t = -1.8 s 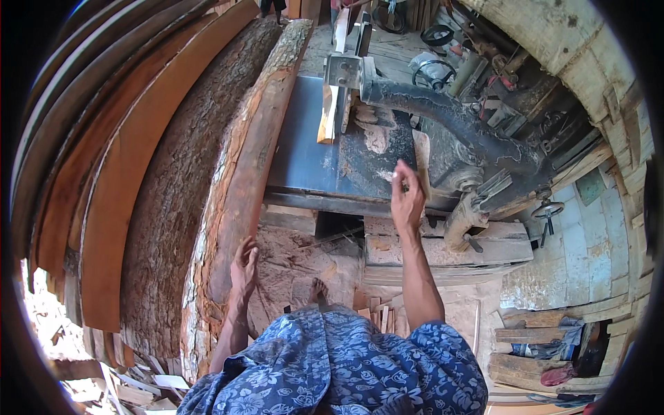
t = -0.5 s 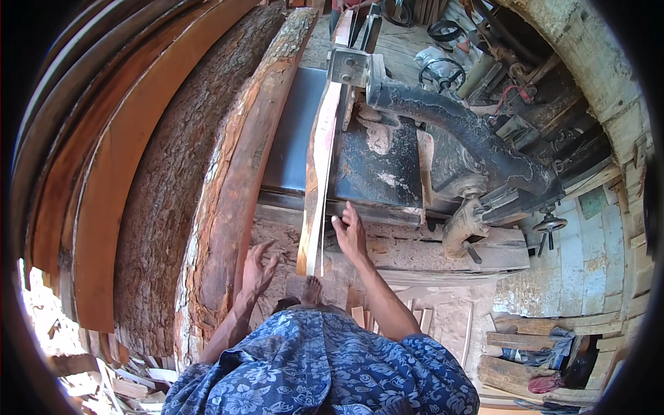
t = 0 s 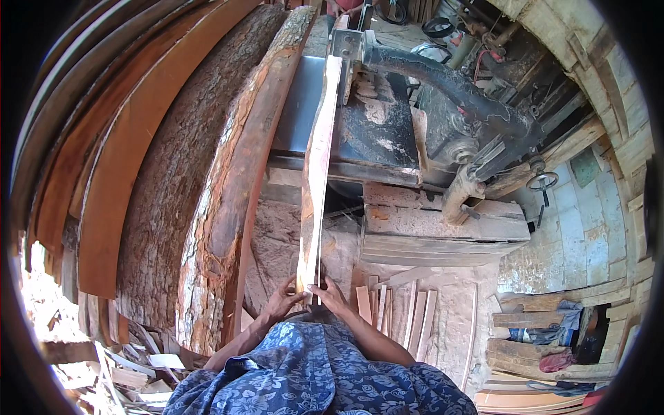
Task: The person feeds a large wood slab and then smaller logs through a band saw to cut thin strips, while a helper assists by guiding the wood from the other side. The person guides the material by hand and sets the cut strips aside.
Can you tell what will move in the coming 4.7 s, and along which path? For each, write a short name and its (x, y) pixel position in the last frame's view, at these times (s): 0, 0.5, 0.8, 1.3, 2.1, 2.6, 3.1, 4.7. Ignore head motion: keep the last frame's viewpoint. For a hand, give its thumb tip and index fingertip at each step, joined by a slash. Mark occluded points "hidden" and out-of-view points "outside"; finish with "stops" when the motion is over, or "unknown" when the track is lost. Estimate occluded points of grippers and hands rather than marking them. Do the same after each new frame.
narrow wood slab with wavy edge: (316, 166) (307, 249) (299, 309) (297, 405) outside outside (289, 379) (334, 117)
thin pink wood strip: hidden hidden hidden (311, 357) outside outside (346, 399) hidden
left hand: (305, 295)/(296, 276) (300, 363)/(293, 342) (298, 395)/(289, 375) outside outside outside outside/(285, 414) (251, 396)/(246, 366)
right hand: (310, 286)/(318, 275) (305, 354)/(313, 341) (302, 386)/(309, 373) outside outside outside outside (257, 362)/(249, 352)

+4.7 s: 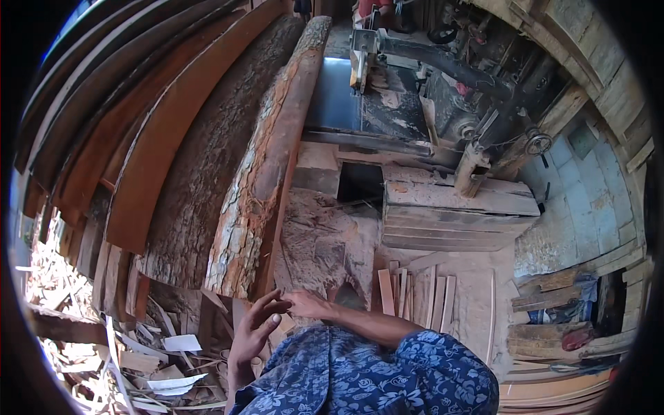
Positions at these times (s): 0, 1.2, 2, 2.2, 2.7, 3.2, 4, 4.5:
narrow wood slab with wavy edge: (357, 71) (344, 74) (334, 249) (321, 354) outside hidden hidden hidden
thin pink wood strip: hidden hidden (347, 189) (341, 218) (339, 292) (331, 360) outside outside
left hand: (279, 323)/(276, 296) (333, 199)/(324, 197) (331, 306)/(321, 288) (328, 340)/(320, 321) (322, 408)/(313, 390) outside outside outside
right hand: (282, 315)/(275, 307) (352, 185)/(353, 189) (337, 311)/(343, 297) (332, 344)/(340, 328) (325, 412)/(333, 396) outside outside outside

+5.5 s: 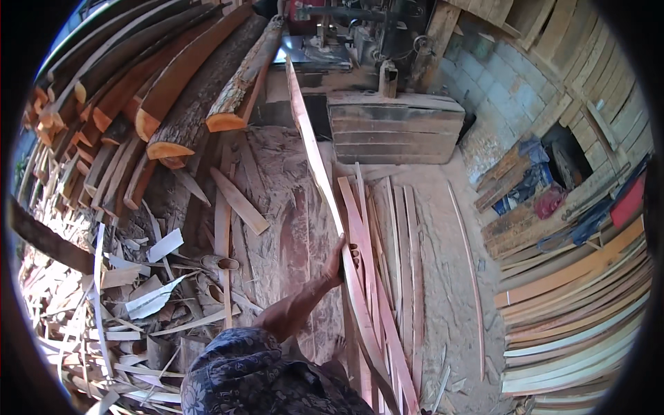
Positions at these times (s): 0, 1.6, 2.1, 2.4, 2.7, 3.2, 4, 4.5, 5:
large bark-covered log slab with sawn side: (247, 75) (247, 75) (247, 75) (248, 68) (258, 60) (270, 56) (298, 22) stops
small pink rag: (365, 28) (365, 28) (365, 28) (365, 28) (365, 28) (365, 28) (321, 8) (319, 10) (328, 13)
left hand: (344, 236)/(356, 249) (246, 290)/(247, 288) (214, 153)/(222, 164) (204, 145)/(210, 150) (205, 123)/(207, 131) (241, 63)/(243, 70) outside outside outside
right hand: (413, 410)/(416, 407) (285, 260)/(281, 250) (313, 128)/(315, 127) (343, 125)/(345, 129) (344, 87)/(346, 90) (356, 37)/(359, 38) (315, 13)/(314, 13) (313, 13)/(312, 13) (320, 21)/(322, 19)

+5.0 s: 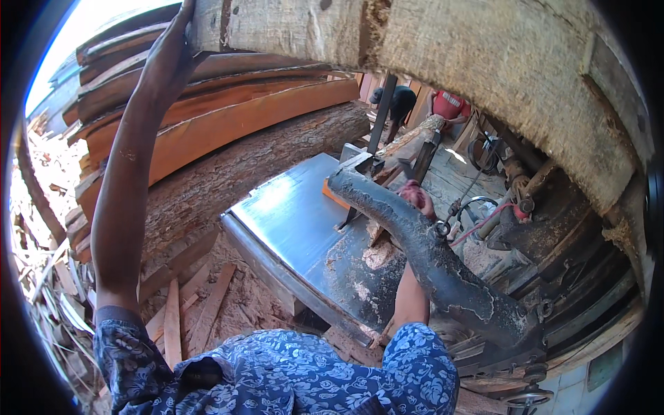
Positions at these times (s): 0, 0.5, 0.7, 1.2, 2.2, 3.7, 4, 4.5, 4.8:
large bark-covered log slab with sawn side: (392, 154) (392, 154) (392, 154) (392, 154) (392, 154) (265, 258) (243, 272) (211, 301) (192, 317)
small pink rag: (412, 194) (434, 232) (441, 248) (459, 284) stops
left hand: (206, 41)/(188, 2) (172, 58)/(201, 51) (155, 225)/(188, 212) (158, 361)/(159, 362) (212, 300)/(214, 303) (167, 308)/(178, 311) (151, 321)/(162, 324) (128, 344)/(139, 344) (118, 354)/(129, 354)
right hand: (396, 195)/(406, 188) (433, 257)/(447, 251) (338, 326)/(351, 318) outside (275, 350)/(279, 350) (216, 362)/(222, 360) (197, 375)/(200, 372) (171, 398)/(179, 394) (158, 407)/(167, 405)

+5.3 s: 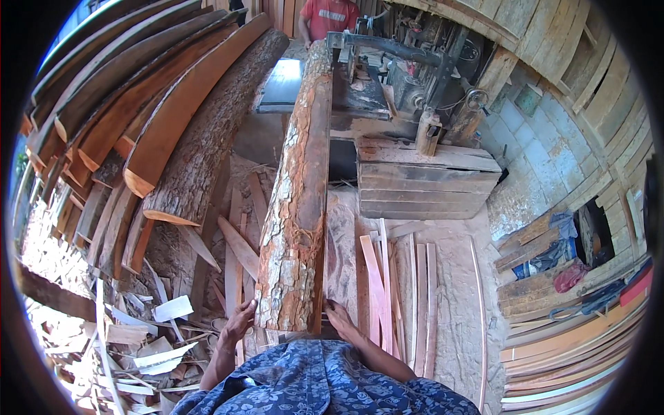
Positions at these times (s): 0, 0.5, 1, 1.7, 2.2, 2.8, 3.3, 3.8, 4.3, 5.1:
large bark-covered log slab with sawn side: (300, 182) (299, 219) (292, 259) (279, 318) (292, 323) (310, 226) (292, 141) (342, 46) stops
wide thin reddish wood slice: hidden hidden hidden (311, 359) (368, 348) (419, 267) (394, 252) (408, 249) outside hidden
left hand: (254, 304)/(261, 301) (256, 350)/(262, 345) (253, 384)/(260, 379) outside outside (261, 352)/(287, 356) (232, 214)/(255, 222) (419, 267)/(426, 269) outside/(263, 414) (290, 412)/(286, 407)
right hand: (324, 301)/(324, 300) (328, 345)/(324, 341) (323, 382)/(318, 377) outside/(309, 412) outside outside outside outside (393, 336)/(401, 329) (324, 386)/(323, 381)

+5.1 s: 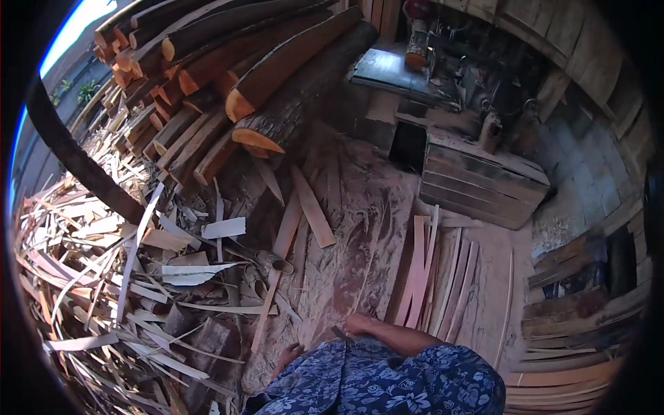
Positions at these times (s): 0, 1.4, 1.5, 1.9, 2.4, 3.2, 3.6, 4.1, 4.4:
large bark-covered log slab with sawn side: (417, 44) (417, 44) (417, 44) (417, 44) (417, 44) (430, 56) (429, 63) (431, 78) (430, 93)
left hand: (303, 346)/(299, 343) (356, 165)/(353, 171) (361, 166)/(358, 171) (374, 122)/(370, 128) (385, 102)/(381, 111) (384, 127)/(381, 134) (377, 148)/(374, 154) (368, 177)/(367, 181) (358, 204)/(358, 205)
right hand: (346, 330)/(346, 326) (426, 183)/(424, 188) (427, 181)/(425, 187) (428, 157)/(427, 160) (425, 149)/(423, 154) (425, 135)/(423, 143) (422, 154)/(419, 162) (417, 185)/(416, 189) (412, 211)/(411, 214)

